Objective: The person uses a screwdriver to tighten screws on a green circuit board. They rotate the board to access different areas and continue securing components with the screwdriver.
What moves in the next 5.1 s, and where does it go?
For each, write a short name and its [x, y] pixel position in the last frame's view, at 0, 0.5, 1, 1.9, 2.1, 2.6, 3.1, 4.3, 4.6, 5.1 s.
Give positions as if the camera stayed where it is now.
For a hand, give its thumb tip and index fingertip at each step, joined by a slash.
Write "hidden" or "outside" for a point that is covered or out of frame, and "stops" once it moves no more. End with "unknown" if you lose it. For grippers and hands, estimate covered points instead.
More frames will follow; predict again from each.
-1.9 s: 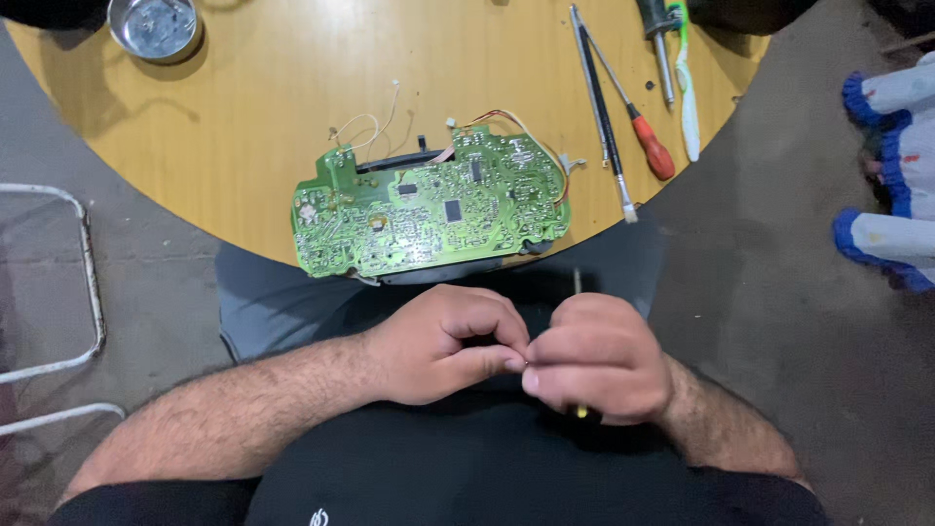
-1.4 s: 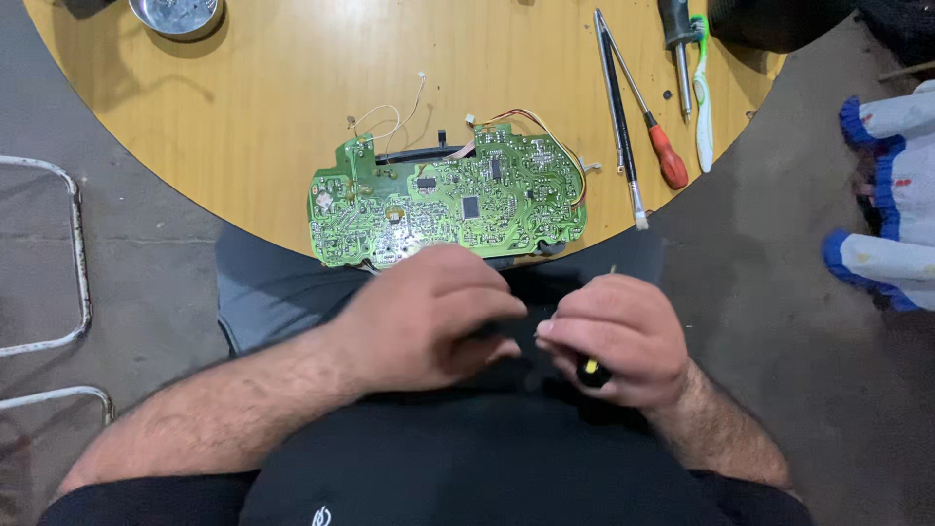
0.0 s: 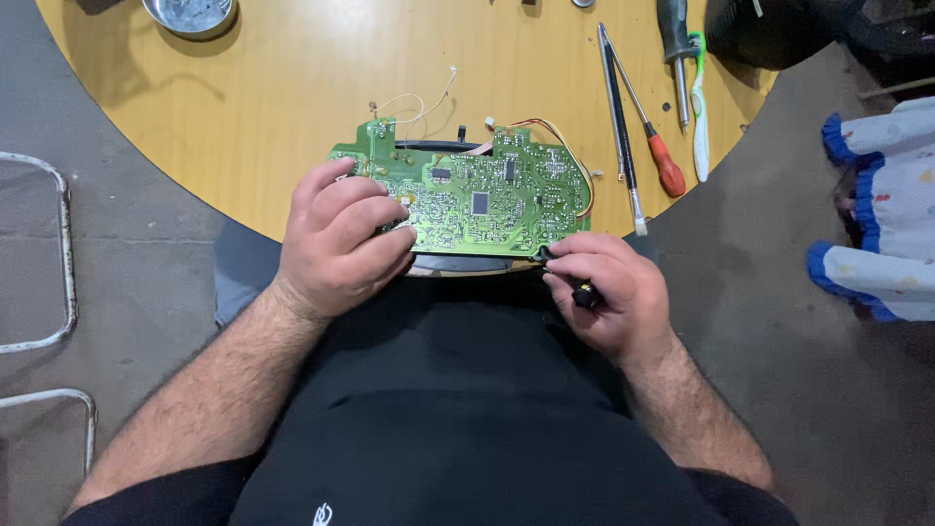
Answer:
green circuit board assembly: [460, 202] [459, 203] [459, 202] [473, 131] [471, 131] [470, 129] [472, 128] [463, 129] stops
black and yellow screwdriver: [584, 292] [553, 269] [589, 254] [536, 296] [537, 295] [537, 294] [539, 290] [471, 214] [476, 214] [477, 206]
small metal screw: [542, 267] hidden hidden [497, 280] [497, 278] [498, 274] [500, 270] hidden hidden hidden
left hand: [421, 238]/[412, 235] [419, 234]/[406, 243] [487, 362]/[498, 306] [464, 209]/[459, 205] [461, 202]/[459, 203] [462, 204]/[456, 203] [459, 203]/[457, 204] [451, 205]/[448, 205] stops
right hand: [546, 269]/[549, 266] [528, 244]/[533, 255] [560, 237]/[560, 237] [500, 280]/[498, 274] [502, 277]/[499, 273] [503, 275]/[502, 272] [504, 273]/[504, 273] [478, 215]/[475, 198] [481, 210]/[481, 198] [489, 217]/[479, 197]

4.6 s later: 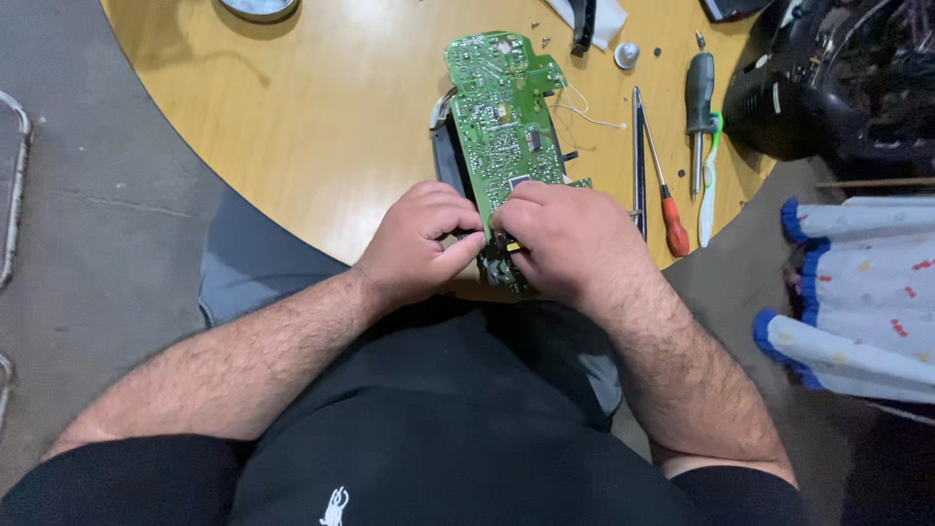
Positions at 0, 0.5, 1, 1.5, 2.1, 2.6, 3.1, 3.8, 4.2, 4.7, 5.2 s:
black and yellow screwdriver: [513, 244] [514, 237] [519, 238] [515, 234] [514, 238] [520, 244] [520, 244] [704, 212] [614, 243] [573, 226] [568, 224]
right hand: [517, 241]/[521, 231] [522, 249]/[518, 229] [512, 241]/[509, 231] [510, 240]/[511, 231] [512, 240]/[508, 229] [507, 239]/[508, 232] [509, 240]/[507, 232] [726, 210]/[754, 145] [636, 260]/[633, 208] [591, 238]/[634, 195] [587, 233]/[623, 192]

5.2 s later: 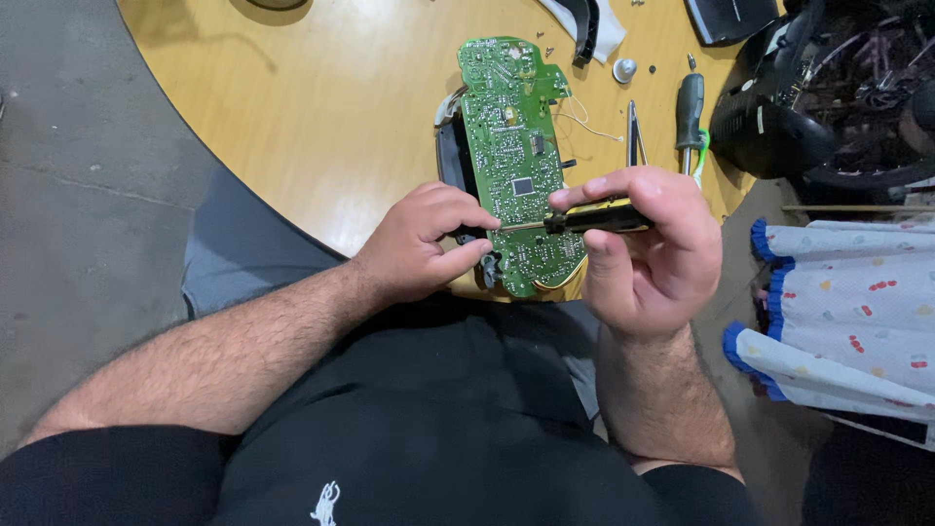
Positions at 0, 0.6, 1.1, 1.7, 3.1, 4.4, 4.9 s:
black and yellow screwdriver: [583, 219] [581, 223] [581, 224] [573, 228] [570, 232] [552, 234] [564, 229]
left hand: [488, 245]/[496, 226] [488, 239]/[496, 227] [488, 239]/[496, 227] [472, 237]/[496, 225] [480, 234]/[479, 237] stops
right hand: [599, 229]/[639, 190] [586, 237]/[639, 198] [585, 238]/[644, 201] [592, 251]/[633, 211] [552, 259]/[626, 230] [562, 259]/[595, 229] [542, 252]/[609, 217]

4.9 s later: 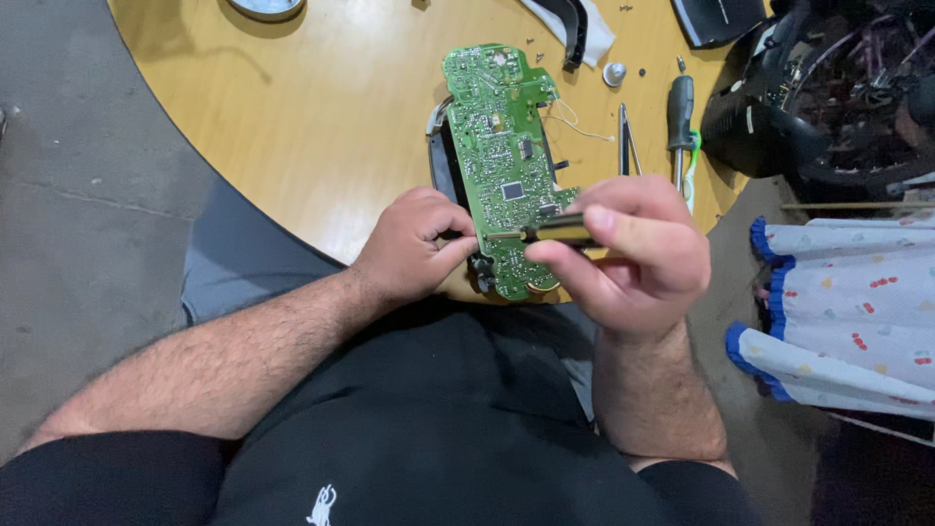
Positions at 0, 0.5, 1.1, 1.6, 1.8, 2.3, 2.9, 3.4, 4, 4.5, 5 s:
black and yellow screwdriver: [551, 229] [546, 228] [545, 220] [543, 216] [549, 227] [545, 222] [533, 231] [542, 223] [541, 225] [530, 228] [539, 230]
right hand: [530, 253]/[593, 217] [579, 248]/[591, 210] [524, 251]/[596, 203] [561, 231]/[593, 198] [523, 251]/[591, 220] [511, 248]/[590, 202] [539, 257]/[559, 224] [506, 243]/[585, 201] [530, 253]/[592, 201] [520, 242]/[561, 215] [532, 245]/[583, 222]

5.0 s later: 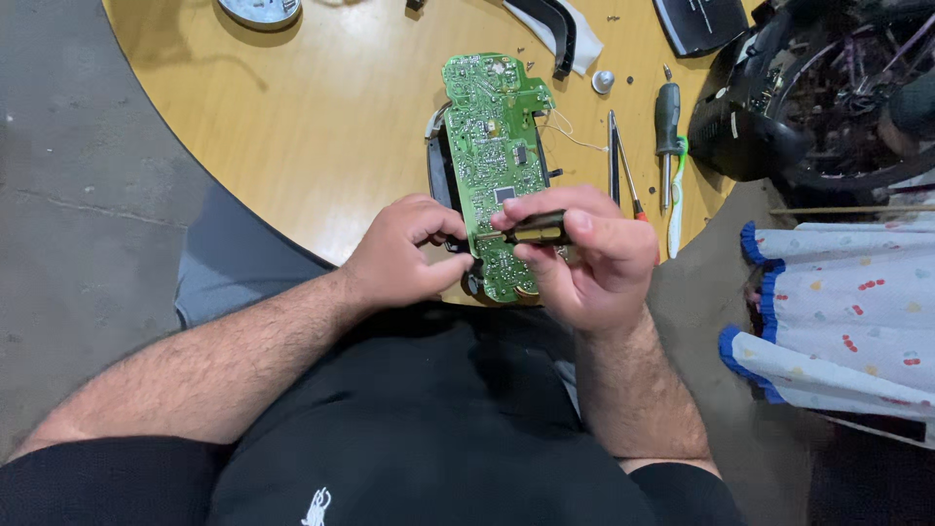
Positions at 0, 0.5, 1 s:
right hand: [523, 245]/[570, 220] [509, 247]/[547, 222] [515, 242]/[568, 220]

